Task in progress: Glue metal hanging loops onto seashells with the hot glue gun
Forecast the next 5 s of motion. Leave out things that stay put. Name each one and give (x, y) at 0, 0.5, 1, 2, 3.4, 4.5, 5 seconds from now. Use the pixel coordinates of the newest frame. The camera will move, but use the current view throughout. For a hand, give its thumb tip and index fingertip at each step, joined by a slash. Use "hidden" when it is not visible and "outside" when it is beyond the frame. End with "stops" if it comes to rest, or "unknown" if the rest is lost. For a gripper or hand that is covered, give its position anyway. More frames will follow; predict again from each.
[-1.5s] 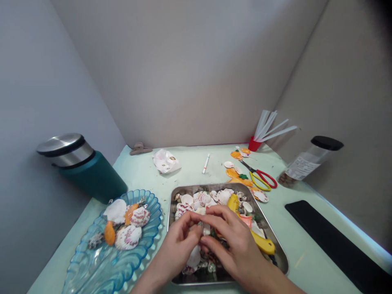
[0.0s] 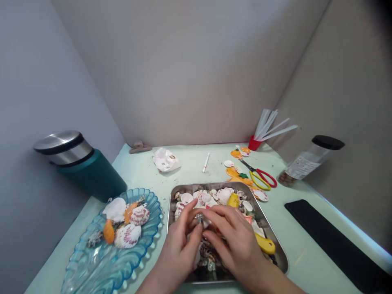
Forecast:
small speckled seashell with metal loop: (200, 219) (205, 225) (207, 222) stops
left hand: (201, 224)/(198, 201) (204, 223)/(204, 207) (206, 228)/(205, 214) (206, 228)/(206, 215) (208, 226)/(204, 217) stops
right hand: (212, 229)/(203, 215) (210, 229)/(202, 219) (211, 228)/(204, 218) (211, 230)/(206, 221) (212, 230)/(205, 215) (211, 231)/(204, 215) (217, 226)/(207, 223)

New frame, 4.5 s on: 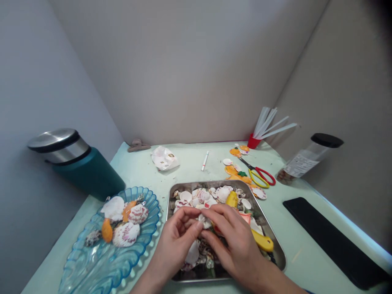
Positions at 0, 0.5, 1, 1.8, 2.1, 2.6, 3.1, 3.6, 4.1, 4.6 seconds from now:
small speckled seashell with metal loop: (204, 221) (204, 220) (206, 225) (206, 226) (206, 226) (206, 226) (204, 225) (201, 221) (194, 212) (190, 206)
yellow hot glue gun: (246, 225) (246, 225) (246, 225) (246, 225) (246, 225) (246, 225) (234, 219) (231, 218) (245, 211) (242, 215)
left hand: (204, 221)/(201, 216) (206, 223)/(204, 216) (207, 228)/(207, 221) (206, 225)/(205, 220) (207, 226)/(206, 222) (206, 223)/(206, 222) (203, 220)/(203, 222) (200, 219)/(201, 218) (191, 212)/(195, 208) (187, 206)/(188, 204)
right hand: (209, 229)/(203, 213) (215, 224)/(206, 221) (216, 223)/(205, 218) (214, 223)/(208, 227) (213, 223)/(207, 225) (213, 223)/(206, 224) (236, 228)/(235, 216) (242, 228)/(238, 213) (234, 226)/(231, 236) unknown

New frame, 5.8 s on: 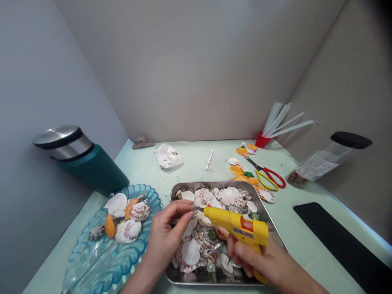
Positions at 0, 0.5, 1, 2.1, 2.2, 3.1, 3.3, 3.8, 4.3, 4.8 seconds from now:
small speckled seashell with metal loop: (194, 212) (194, 212) (194, 213) (194, 213) (194, 213) (194, 213) (193, 213) (193, 212) (194, 215) (204, 228)
yellow hot glue gun: (241, 227) (241, 227) (240, 229) (239, 228) (239, 228) (239, 227) (239, 228) (246, 224) (236, 217) (248, 231)
left hand: (190, 212)/(193, 212) (190, 212)/(193, 213) (190, 213)/(193, 214) (190, 213)/(193, 214) (190, 212)/(193, 213) (190, 212)/(193, 213) (190, 212)/(192, 213) (190, 211)/(191, 210) (191, 214)/(190, 212) (198, 225)/(198, 224)
right hand: (231, 242)/(232, 254) (230, 243)/(234, 256) (230, 244)/(231, 256) (227, 242)/(227, 250) (227, 241)/(227, 248) (226, 242)/(226, 248) (226, 242)/(228, 250) (230, 236)/(230, 243) (244, 228)/(242, 211) (212, 242)/(209, 230)

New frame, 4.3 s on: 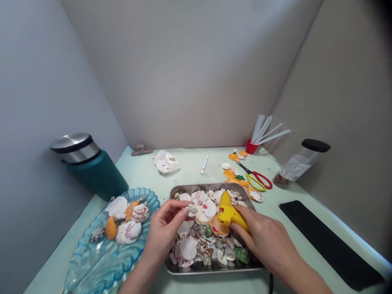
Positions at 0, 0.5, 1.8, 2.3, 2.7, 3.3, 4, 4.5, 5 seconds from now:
small speckled seashell with metal loop: (192, 210) (201, 220) (202, 219) (205, 214) (208, 214) (205, 221) (204, 223) (205, 222) (207, 220)
yellow hot glue gun: (229, 213) (236, 220) stops
left hand: (189, 209)/(188, 207) (196, 216)/(195, 216) (198, 218)/(196, 218) (192, 212)/(193, 212) (192, 213)/(193, 213) (194, 219)/(196, 219) (197, 219)/(197, 218) (194, 217)/(197, 213) (206, 228)/(201, 217)
right hand: (236, 223)/(234, 209) (207, 232)/(205, 221) (204, 225)/(201, 214) (210, 222)/(206, 210) (213, 223)/(210, 210) (209, 228)/(204, 216) (207, 231)/(204, 216) (208, 227)/(205, 212) (211, 224)/(207, 210)

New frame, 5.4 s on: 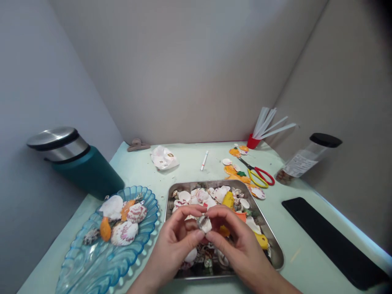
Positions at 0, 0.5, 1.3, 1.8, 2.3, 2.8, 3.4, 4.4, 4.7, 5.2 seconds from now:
right hand: (211, 232)/(208, 219) (217, 229)/(211, 229) (216, 229)/(207, 229) (215, 230)/(210, 233) (214, 230)/(211, 235) (214, 229)/(211, 234) (216, 226)/(212, 224) (215, 224)/(212, 227) (215, 227)/(210, 228) (215, 228)/(208, 230)

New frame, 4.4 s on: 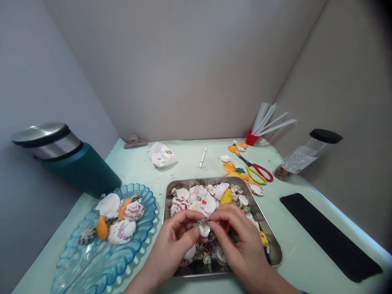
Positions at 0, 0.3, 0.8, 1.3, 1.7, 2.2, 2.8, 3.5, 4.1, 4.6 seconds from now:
right hand: (215, 222)/(211, 225) (214, 225)/(209, 226) (214, 226)/(207, 228) (214, 227)/(205, 223) (211, 227)/(206, 225) (211, 229)/(208, 232) (208, 230)/(205, 236) (208, 230)/(204, 234) (211, 226)/(207, 229) (211, 228)/(205, 228)

